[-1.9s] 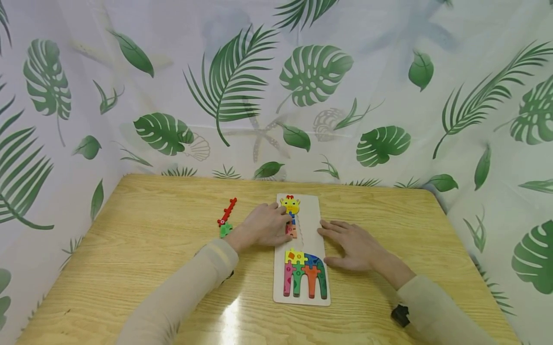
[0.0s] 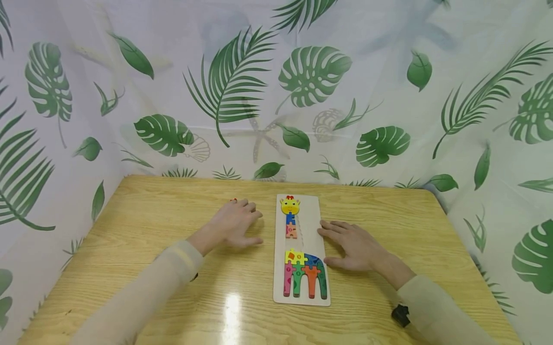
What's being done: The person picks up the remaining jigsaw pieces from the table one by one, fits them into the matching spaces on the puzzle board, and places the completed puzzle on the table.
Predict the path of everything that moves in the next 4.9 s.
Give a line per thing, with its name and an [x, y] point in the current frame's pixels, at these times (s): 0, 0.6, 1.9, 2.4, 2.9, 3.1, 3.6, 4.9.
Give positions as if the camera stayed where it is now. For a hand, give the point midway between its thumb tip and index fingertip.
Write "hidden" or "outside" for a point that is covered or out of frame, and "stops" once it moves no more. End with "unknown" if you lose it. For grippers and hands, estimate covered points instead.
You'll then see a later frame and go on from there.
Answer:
green jigsaw piece: [226, 230] [226, 230] [226, 230] [226, 230] [228, 232] [229, 232] [233, 234] [239, 236]
left hand: [272, 223] [262, 223] [242, 226] [241, 226] [242, 227] [243, 227] [248, 229] [254, 230]

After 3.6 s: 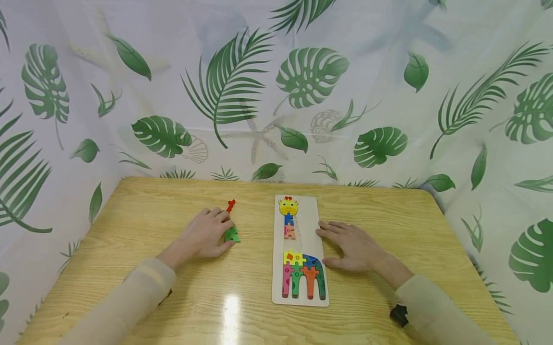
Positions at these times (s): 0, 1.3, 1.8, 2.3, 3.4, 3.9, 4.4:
green jigsaw piece: [232, 235] [237, 237] [237, 236] [236, 236] [242, 237] [249, 238] [255, 238]
left hand: [246, 230] [252, 231] [251, 230] [252, 230] [256, 232] [262, 232] [269, 232]

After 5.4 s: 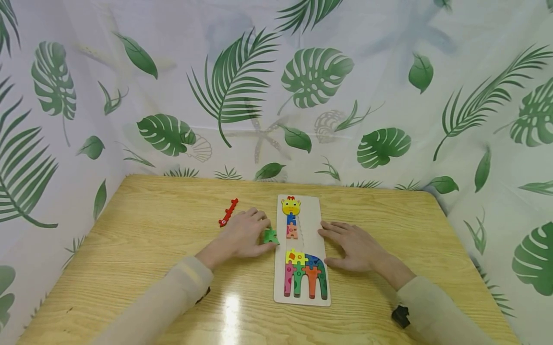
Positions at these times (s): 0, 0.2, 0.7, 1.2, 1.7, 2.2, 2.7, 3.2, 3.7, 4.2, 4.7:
green jigsaw piece: [270, 237] [272, 237] [280, 241] [284, 242] [286, 242] [289, 243] stops
left hand: [282, 231] [283, 231] [290, 234] [293, 236] [296, 235] [298, 235] stops

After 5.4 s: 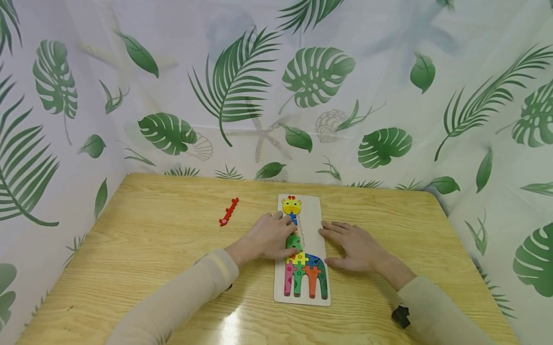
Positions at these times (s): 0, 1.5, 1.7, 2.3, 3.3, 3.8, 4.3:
left hand: [303, 234] [303, 235] [303, 234] [298, 234] [273, 222] [260, 221] [253, 217]

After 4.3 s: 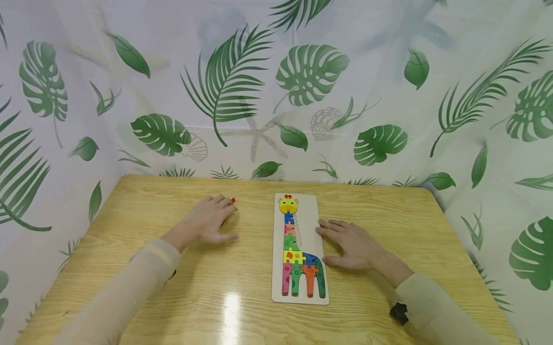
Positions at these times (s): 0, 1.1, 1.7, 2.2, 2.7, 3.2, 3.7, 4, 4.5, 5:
long red jigsaw piece: [232, 200] [226, 212] [226, 213] [226, 216] stops
left hand: [250, 217] [237, 214] [236, 216] [237, 218] [240, 220] [240, 222] [241, 216] stops

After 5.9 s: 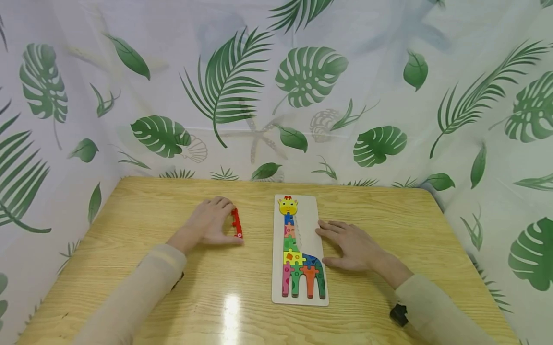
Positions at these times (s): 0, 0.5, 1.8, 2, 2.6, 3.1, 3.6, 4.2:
long red jigsaw piece: [238, 223] [247, 223] [265, 225] [268, 225] [277, 227] [283, 227] [289, 228] [294, 229]
left hand: [252, 219] [260, 219] [276, 220] [279, 220] [288, 221] [292, 221] [299, 222] [303, 223]

